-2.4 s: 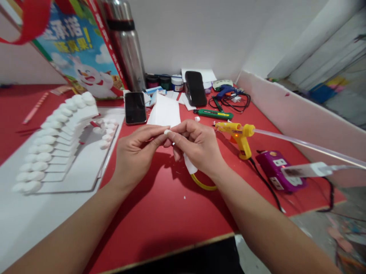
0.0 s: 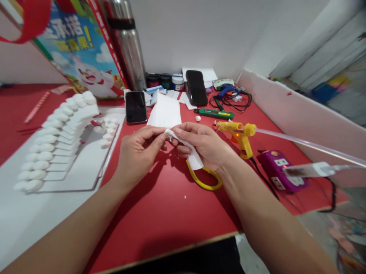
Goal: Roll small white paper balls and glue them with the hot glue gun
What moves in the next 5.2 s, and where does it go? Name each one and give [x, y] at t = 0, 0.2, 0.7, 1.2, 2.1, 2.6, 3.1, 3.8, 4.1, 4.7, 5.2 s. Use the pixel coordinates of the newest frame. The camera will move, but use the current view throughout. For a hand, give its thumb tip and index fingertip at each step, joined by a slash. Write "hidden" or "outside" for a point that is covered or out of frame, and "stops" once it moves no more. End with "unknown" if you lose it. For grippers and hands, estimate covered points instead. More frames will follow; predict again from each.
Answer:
left hand: [169, 135]/[172, 132] [167, 134]/[170, 133] [167, 134]/[172, 133] [168, 134]/[170, 132] [166, 134]/[170, 131] [169, 136]/[170, 132] [166, 135]/[169, 131] [170, 138]/[175, 134] [169, 137]/[174, 133] [172, 143]/[177, 149] [169, 135]/[170, 123]
right hand: [172, 129]/[176, 133] [168, 134]/[174, 133] [166, 133]/[173, 138] [167, 132]/[175, 137] [166, 133]/[170, 139] [166, 135]/[172, 138] [167, 137]/[176, 125] [176, 125]/[185, 135] [169, 135]/[179, 140] [171, 133]/[171, 138] [173, 129]/[180, 136]

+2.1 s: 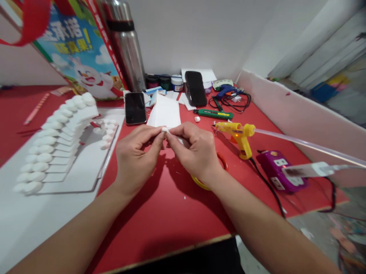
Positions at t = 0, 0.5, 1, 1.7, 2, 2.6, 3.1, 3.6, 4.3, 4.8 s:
white tissue paper wad: [165, 130] [168, 132] [170, 132] [172, 135] [170, 134] [165, 133] [171, 135] [168, 130] [170, 130] [166, 130]
left hand: [165, 135]/[169, 132] [168, 137]/[169, 133] [165, 136]/[168, 131] [169, 139]/[174, 135] [168, 138]/[173, 134] [171, 144]/[176, 149] [168, 136]/[168, 124] [168, 135]/[176, 135] [169, 137]/[176, 126] [166, 135]/[170, 130]
right hand: [165, 134]/[169, 140] [164, 136]/[171, 139] [165, 138]/[175, 126] [175, 126]/[184, 136] [168, 136]/[178, 140] [169, 134]/[170, 138] [171, 130]/[179, 137] [167, 133]/[174, 140] [172, 134]/[174, 138] [168, 136]/[171, 142]

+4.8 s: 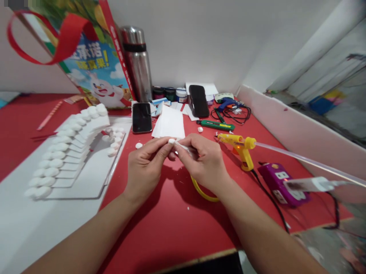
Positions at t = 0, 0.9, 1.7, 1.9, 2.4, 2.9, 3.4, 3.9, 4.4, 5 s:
white tissue paper wad: [173, 142] [174, 143] [179, 150] [181, 152] [179, 148] [173, 144] [180, 151] [176, 147] [174, 143] [176, 142]
right hand: [174, 148]/[176, 153] [173, 150]/[176, 149] [192, 128]/[183, 146] [181, 146]/[169, 151] [183, 143]/[176, 147] [175, 146]/[176, 144] [181, 144]/[172, 148] [178, 146]/[177, 144] [172, 145]/[180, 151] [177, 146]/[177, 152]

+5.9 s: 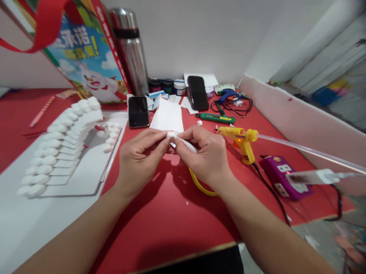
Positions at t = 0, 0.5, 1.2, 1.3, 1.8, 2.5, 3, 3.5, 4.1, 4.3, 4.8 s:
white tissue paper wad: [172, 135] [173, 140] [177, 145] [177, 144] [171, 138] [174, 136] [170, 140] [169, 140] [167, 137] [166, 137] [172, 137]
left hand: [170, 141]/[175, 135] [173, 143]/[178, 141] [170, 142]/[178, 138] [171, 143]/[179, 139] [171, 140]/[174, 137] [172, 143]/[178, 133] [175, 142]/[176, 140] [175, 141]/[171, 140] [171, 139]/[168, 138] [170, 137]/[167, 137] [168, 144]/[174, 136]
right hand: [173, 140]/[178, 145] [172, 142]/[180, 148] [180, 131]/[169, 144] [179, 132]/[172, 143] [172, 142]/[166, 148] [175, 139]/[174, 150] [170, 141]/[175, 154] [174, 143]/[177, 157] [172, 144]/[172, 157] [172, 145]/[171, 155] [175, 144]/[172, 150]

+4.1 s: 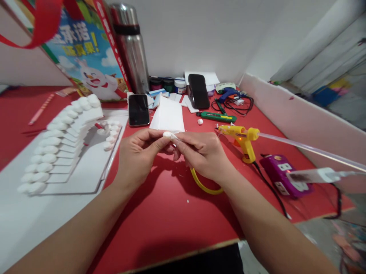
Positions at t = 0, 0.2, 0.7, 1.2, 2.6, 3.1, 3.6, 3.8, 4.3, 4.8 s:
white tissue paper wad: [168, 135] [168, 136] [173, 135] [171, 137] [171, 139] [172, 140] [172, 140] [172, 141] [159, 143] [176, 139]
left hand: [172, 137]/[169, 136] [171, 135]/[168, 136] [170, 142]/[175, 134] [172, 140]/[175, 133] [172, 142]/[178, 136] [172, 145]/[174, 140] [176, 142]/[176, 138] [175, 145]/[175, 142] [164, 150]/[167, 147] [179, 144]/[175, 140]
right hand: [174, 142]/[174, 155] [174, 143]/[172, 153] [176, 142]/[173, 148] [178, 145]/[172, 151] [175, 140]/[176, 151] [178, 144]/[164, 142] [178, 132]/[180, 147] [191, 116]/[186, 133] [183, 133]/[180, 134] [195, 128]/[193, 140]

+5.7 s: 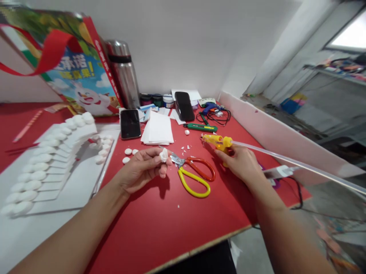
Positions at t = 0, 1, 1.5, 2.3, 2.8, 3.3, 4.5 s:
yellow hot glue gun: [221, 145] [212, 166] [208, 167] [213, 167] [206, 169] [208, 167] [218, 146]
right hand: [216, 150]/[223, 157] [202, 178]/[192, 171] [200, 178]/[193, 175] [206, 178]/[201, 181] [200, 180]/[193, 175] [202, 178]/[197, 184] [213, 154]/[224, 159]

